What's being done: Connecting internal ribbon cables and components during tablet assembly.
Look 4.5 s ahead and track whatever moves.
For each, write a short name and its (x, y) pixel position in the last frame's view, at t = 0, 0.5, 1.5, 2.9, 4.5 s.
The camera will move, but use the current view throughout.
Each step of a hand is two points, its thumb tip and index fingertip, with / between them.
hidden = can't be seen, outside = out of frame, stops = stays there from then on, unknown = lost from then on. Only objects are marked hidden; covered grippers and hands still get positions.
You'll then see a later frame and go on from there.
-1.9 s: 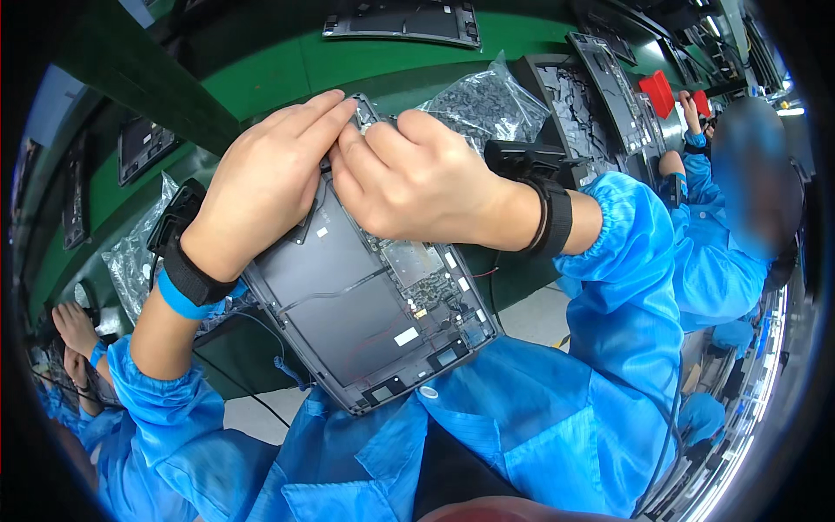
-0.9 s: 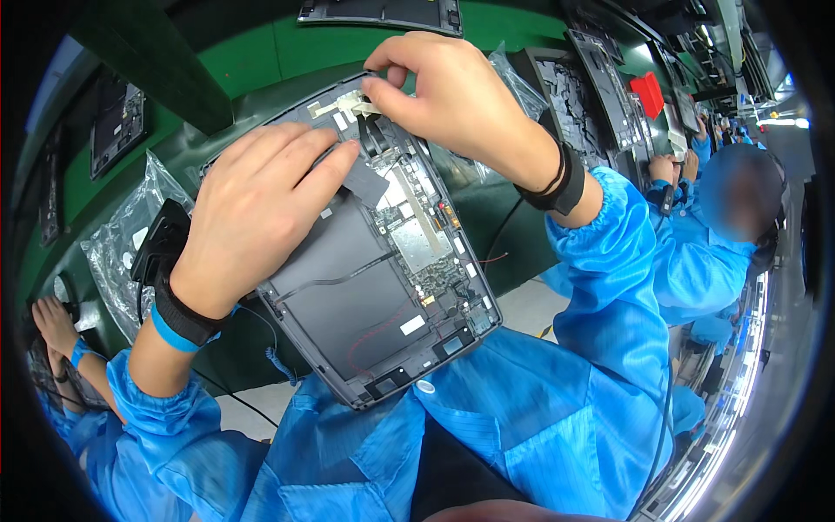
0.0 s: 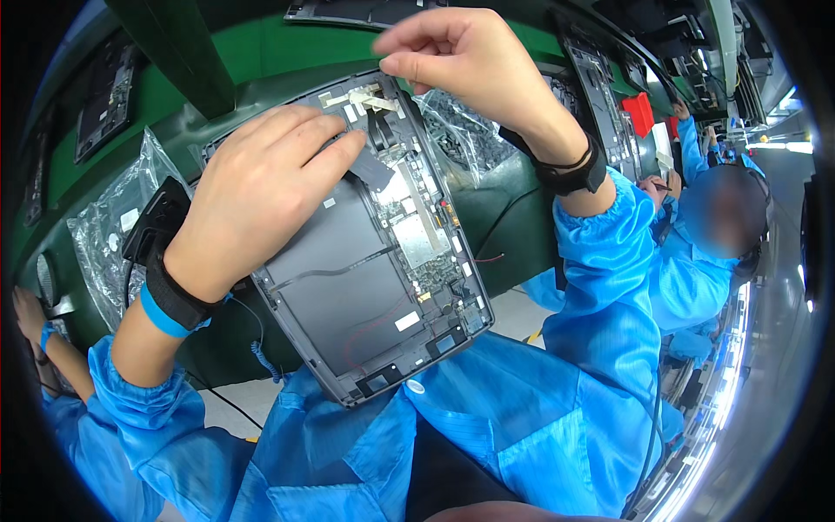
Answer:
small gray cover plate: (369, 168) (366, 168) (367, 167) (376, 128) (367, 100)
left hand: (321, 169)/(349, 135) (318, 167)/(346, 133) (318, 163)/(346, 134) (318, 131)/(354, 96) (277, 311)/(234, 250)
right hand: (392, 66)/(387, 64) (379, 83)/(384, 72) (400, 73)/(393, 64) (410, 145)/(402, 109) (433, 273)/(435, 187)

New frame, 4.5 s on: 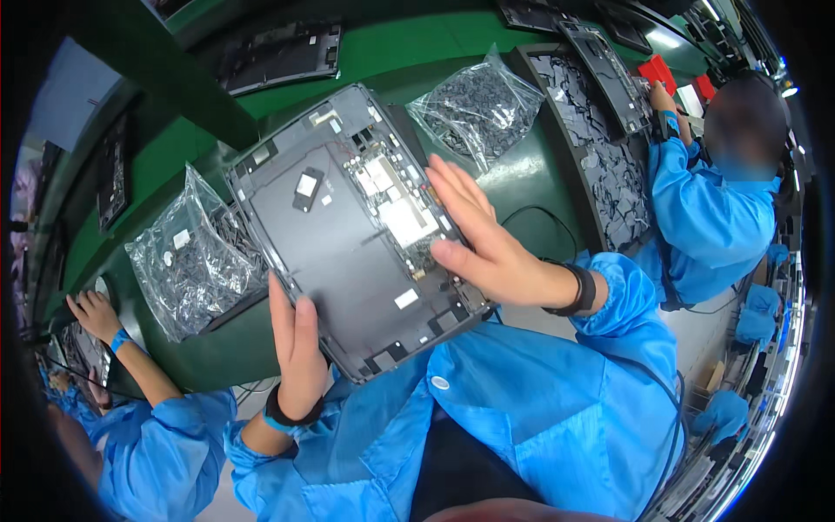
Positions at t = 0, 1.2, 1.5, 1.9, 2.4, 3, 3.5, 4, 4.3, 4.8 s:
open gray tablet chassis: (359, 232) (399, 5) (380, 28) stops
open gray tablet chassis: (280, 57) (275, 59) (248, 68) (116, 148) (269, 259) (390, 225) stops
left hand: (300, 297)/(266, 250) (229, 103)/(223, 95) (201, 101)/(201, 97) (92, 196)/(90, 191) (157, 274)/(166, 260) (328, 149)/(325, 124) (389, 129)/(400, 96) (272, 239)/(275, 221) (266, 251)/(266, 241) (285, 253)/(282, 249)
right hand: (435, 256)/(431, 177) (438, 2)/outside outside (492, 9)/outside (497, 81)/(468, 74) (466, 123)/(462, 118) (447, 131)/(448, 128) (447, 127)/(443, 121) (458, 86)/(452, 75) (397, 75)/(394, 71)

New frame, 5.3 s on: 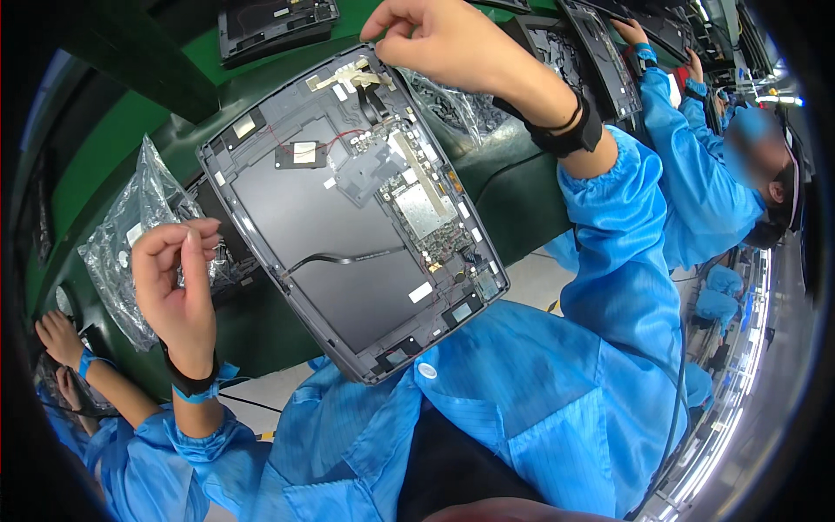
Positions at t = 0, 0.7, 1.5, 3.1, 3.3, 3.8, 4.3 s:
tiny gray button strip: hidden (250, 154) (266, 74) (333, 71) (333, 69) (332, 67) hidden
left hand: (196, 235)/(189, 220) (236, 154)/(241, 147) (232, 83)/(259, 44) (319, 79)/(311, 73) (322, 79)/(310, 76) (316, 76)/(311, 67) (319, 73)/(315, 63)
right hand: (379, 54)/(376, 42) (378, 61)/(374, 50) (310, 72)/(316, 62) (362, 66)/(358, 61) (357, 68)/(354, 62) (353, 68)/(351, 60) (396, 172)/(404, 162)

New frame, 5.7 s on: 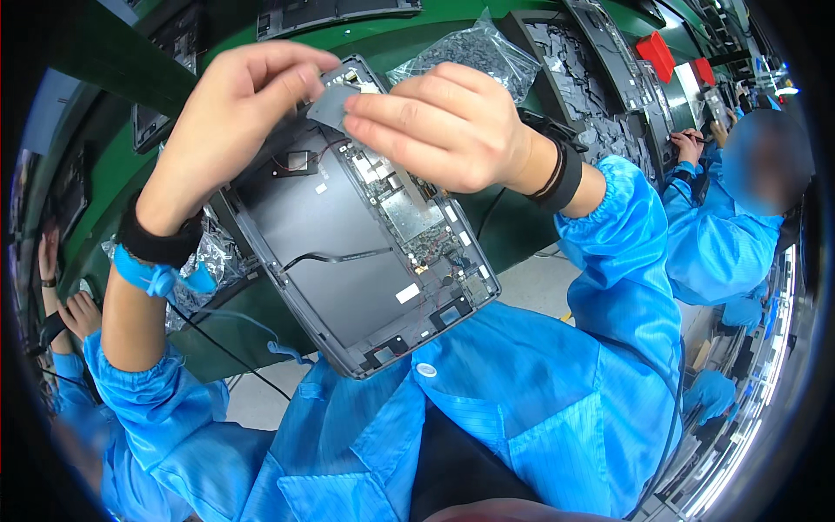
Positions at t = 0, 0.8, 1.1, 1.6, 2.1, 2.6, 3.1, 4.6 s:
open gray tablet chassis: (357, 222) (357, 222) (357, 222) (357, 222) (355, 217) (354, 215) (358, 214) (204, 262)
small gray cover plate: (335, 107) (343, 73) (346, 74) (349, 81) stops
left hand: (311, 71)/(325, 60) (307, 79)/(312, 69) (316, 81)/(317, 72) (298, 91)/(308, 69) (246, 231)/(244, 166) (286, 297)/(246, 241) (296, 291)/(258, 240) (161, 328)/(137, 285)
right hand: (387, 134)/(370, 117) (381, 110)/(371, 93) (388, 113)/(370, 91) (399, 97)/(371, 64) (348, 93)/(349, 62) (422, 130)/(416, 87) (352, 93)/(342, 60) (334, 2)/outside

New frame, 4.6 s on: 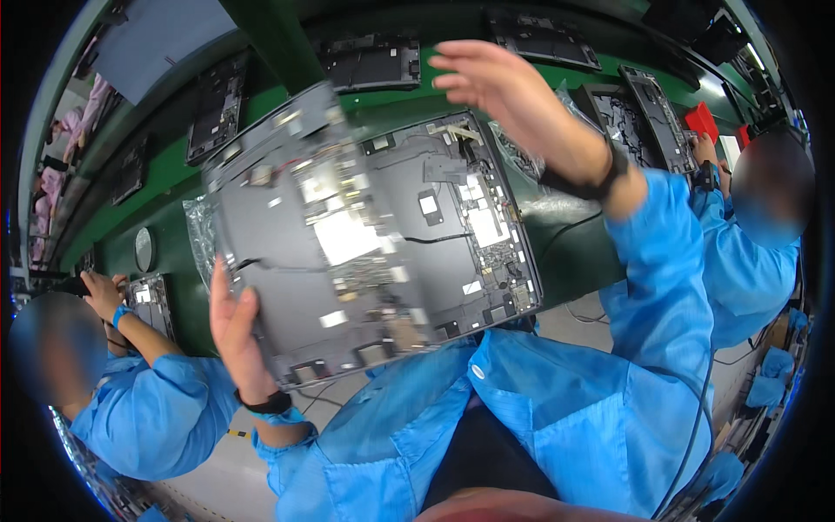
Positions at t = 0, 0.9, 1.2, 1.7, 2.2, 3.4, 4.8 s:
open gray tablet chassis: (313, 238) (232, 136) (269, 95) (304, 70) (262, 100) stops
open gray tablet chassis: (365, 63) (362, 73) (452, 0) (560, 81) (483, 209) (460, 226) (460, 226)
left hand: (258, 276)/(238, 236) (195, 156)/(196, 138) (233, 92)/(236, 81) (270, 70)/(275, 66) (286, 125)/(285, 90) (313, 225)/(310, 217) (333, 202)/(334, 191)
right hand: (473, 65)/(456, 55) (390, 29)/(390, 36) outside (643, 110)/(625, 105) (579, 249)/(562, 211) (529, 151)/(533, 148) (498, 114)/(493, 101)

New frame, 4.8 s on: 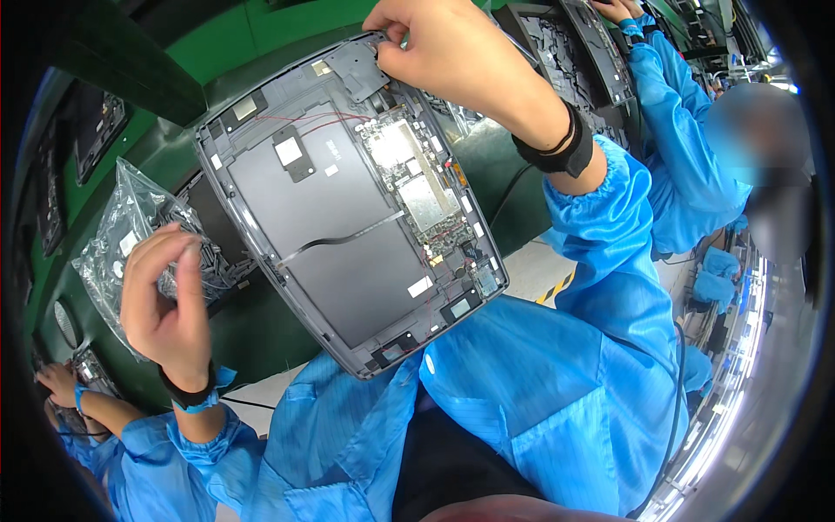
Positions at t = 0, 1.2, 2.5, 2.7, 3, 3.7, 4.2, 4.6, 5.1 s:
small gray cover plate: (360, 70) (357, 123) (334, 102) stops
tiny gray button strip: (200, 240) (266, 105) (322, 27) (324, 39) (326, 50) (322, 55) (324, 54) (327, 51) hidden
left hand: (190, 248)/(185, 236) (248, 113)/(238, 84) (268, 57)/(271, 39) (287, 40)/(288, 17) (303, 57)/(302, 42) (306, 66)/(305, 53) (311, 65)/(303, 60) (307, 62)/(306, 52) (305, 61)/(302, 49)
right hand: (385, 47)/(377, 29) (396, 148)/(403, 136) (366, 22)/(358, 10) (354, 37)/(347, 22) (358, 49)/(359, 43) (338, 49)/(338, 41) (350, 52)/(346, 45) (354, 50)/(356, 44) (374, 54)/(373, 39)

